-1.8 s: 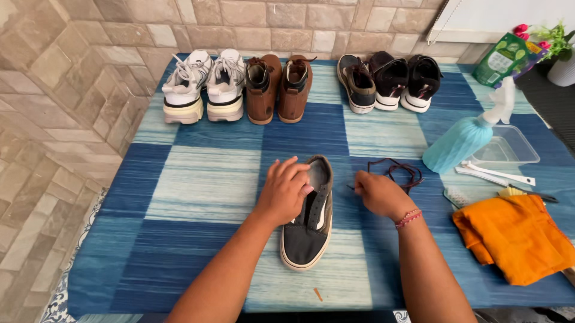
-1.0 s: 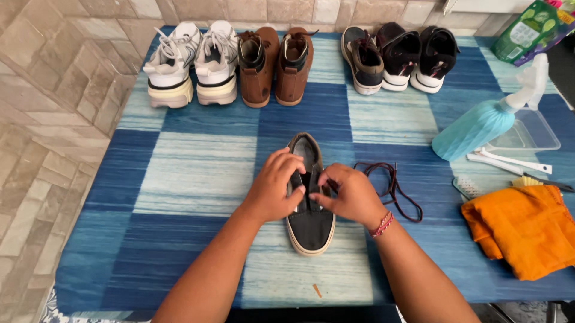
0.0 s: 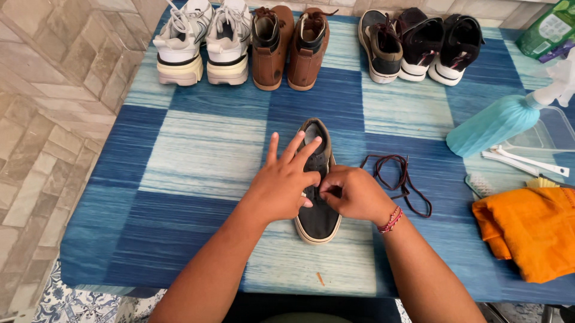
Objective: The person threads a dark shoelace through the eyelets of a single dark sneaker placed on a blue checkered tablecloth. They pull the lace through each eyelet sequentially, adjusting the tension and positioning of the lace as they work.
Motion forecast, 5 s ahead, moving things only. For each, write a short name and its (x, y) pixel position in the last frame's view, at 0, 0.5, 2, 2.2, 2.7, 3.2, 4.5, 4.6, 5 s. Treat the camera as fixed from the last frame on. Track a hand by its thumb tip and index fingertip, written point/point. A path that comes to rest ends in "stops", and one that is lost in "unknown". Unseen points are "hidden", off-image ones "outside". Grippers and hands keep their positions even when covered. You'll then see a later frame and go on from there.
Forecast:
left hand: (308, 206)/(312, 185) (308, 204)/(309, 192) (307, 203)/(302, 192) (306, 201)/(304, 190) (307, 203)/(302, 191) (307, 204)/(309, 174) (308, 195)/(306, 187) stops
right hand: (322, 199)/(322, 194) (321, 198)/(323, 194) (314, 189)/(319, 191) (313, 189)/(316, 190) (317, 192)/(318, 193) (317, 189)/(318, 189) (317, 189)/(319, 187) (316, 189)/(319, 188) (314, 192)/(317, 190)

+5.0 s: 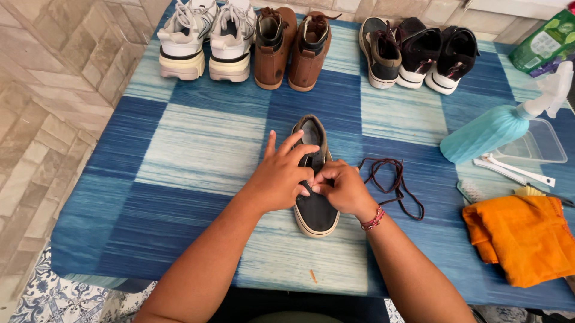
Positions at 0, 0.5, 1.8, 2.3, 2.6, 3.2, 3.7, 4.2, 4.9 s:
dark sneaker with white sole: (314, 178) (314, 179) (312, 180) (310, 179) (309, 178) (311, 174) (316, 173) (322, 177) (327, 177)
dark shoelace: (397, 180) (398, 181) (398, 180) (396, 180) (303, 188) (299, 182) (314, 187) (313, 186) (336, 189)
left hand: (306, 194)/(304, 184) (309, 191)/(306, 183) (302, 201)/(300, 194) (305, 194)/(296, 191) (263, 134)/(264, 142) (260, 137)/(232, 105) (302, 189)/(297, 185) (265, 132)/(262, 145) (297, 154)/(293, 133)
right hand: (311, 189)/(315, 188) (310, 194)/(313, 193) (310, 194)/(312, 192) (316, 203)/(311, 179) (318, 206)/(315, 188) (312, 214)/(315, 185) (319, 207)/(320, 187) (339, 201)/(331, 189) (376, 170)/(378, 170)

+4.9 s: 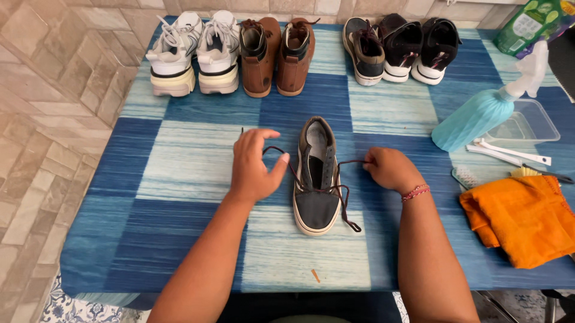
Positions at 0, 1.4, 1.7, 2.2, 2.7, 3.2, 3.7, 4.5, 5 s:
dark shoelace: (331, 188) (301, 181) (311, 210) (309, 219) (310, 217) (307, 225) (307, 219) stops
left hand: (285, 157)/(279, 137) (199, 121)/(204, 121) (326, 176)/(316, 173) (325, 180)/(317, 183) (322, 187)/(318, 188) (325, 176)/(314, 186) (319, 184)/(314, 188) (322, 185)/(319, 186) (325, 186)/(320, 187)
right hand: (368, 166)/(370, 165) (326, 181)/(323, 174) (336, 188)/(327, 179) (331, 186)/(333, 182) (330, 187)/(335, 182) (328, 185)/(334, 183) (326, 183)/(332, 180) (329, 185)/(333, 178) (329, 187)/(335, 169)

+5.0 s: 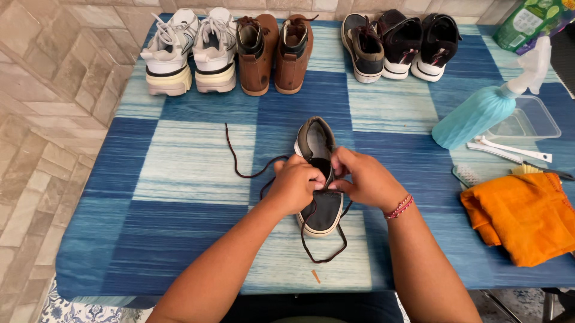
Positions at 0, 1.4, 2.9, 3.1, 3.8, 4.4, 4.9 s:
dark shoelace: (305, 217) (299, 229) (299, 234) (299, 233) (326, 202) (324, 203) (331, 193)
left hand: (325, 187)/(320, 187) (324, 191)/(322, 185) (322, 195)/(320, 190) (323, 191)/(321, 185) (311, 182)/(317, 184) (305, 201)/(300, 188) (298, 189)/(289, 190)
right hand: (329, 187)/(336, 169) (333, 198)/(335, 189) (329, 211)/(332, 204) (332, 205)/(336, 201) (428, 150)/(430, 158) (340, 200)/(344, 191) (435, 165)/(441, 161)

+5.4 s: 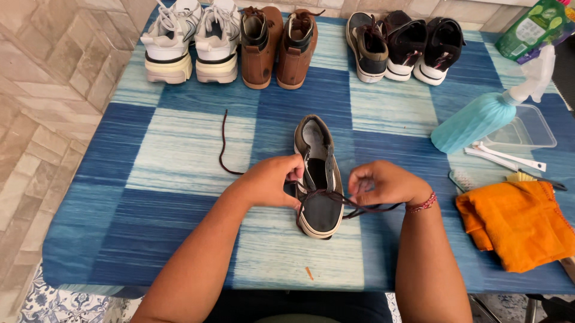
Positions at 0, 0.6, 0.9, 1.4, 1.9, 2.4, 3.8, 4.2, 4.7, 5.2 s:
dark sneaker with white sole: (318, 178) (316, 177) (316, 177) (327, 170) (327, 172) (325, 174) (320, 175) stops
dark shoelace: (331, 194) (331, 190) (333, 190) (340, 181) (337, 190) (342, 184) (331, 190) (327, 185) (322, 190) (320, 190)
left hand: (298, 212)/(297, 180) (315, 183)/(298, 185) (303, 160)/(304, 180) (302, 187)/(297, 182) (319, 199)/(322, 161) (321, 197)/(312, 172) (315, 190)/(310, 180) (306, 181)/(294, 176) (288, 158)/(275, 167) (313, 192)/(307, 184)
right hand: (354, 204)/(354, 195) (387, 205)/(337, 179) (413, 138)/(376, 163) (426, 127)/(407, 155) (348, 191)/(346, 188) (392, 164)/(409, 172) (341, 202)/(345, 188) (357, 198)/(368, 199) (357, 196)/(367, 198) (330, 196)/(337, 192)

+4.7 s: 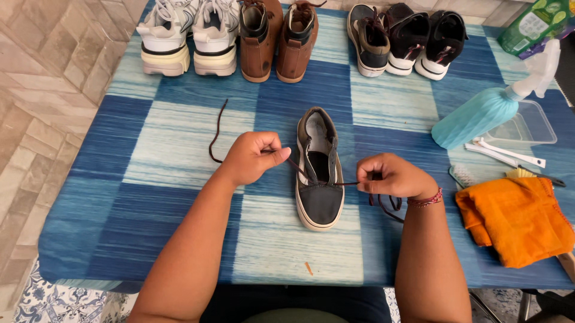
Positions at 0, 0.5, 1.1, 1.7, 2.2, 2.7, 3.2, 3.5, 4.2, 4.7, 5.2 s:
left hand: (289, 152)/(276, 160) (313, 186)/(308, 178) (306, 181)/(301, 184) (307, 178)/(293, 185) (312, 191)/(306, 180) (307, 184)/(302, 180) (306, 178)/(299, 182) (306, 177)/(298, 184) (303, 176)/(290, 180) (301, 176)/(292, 182) (165, 97)/(182, 106)
right hand: (358, 191)/(368, 192) (331, 191)/(338, 186) (333, 190)/(340, 187) (323, 188)/(323, 179) (321, 185)/(324, 180) (323, 186)/(325, 179) (333, 188)/(336, 182) (337, 190)/(339, 186) (331, 186)/(336, 186) (338, 185)/(339, 181) (433, 127)/(425, 131)

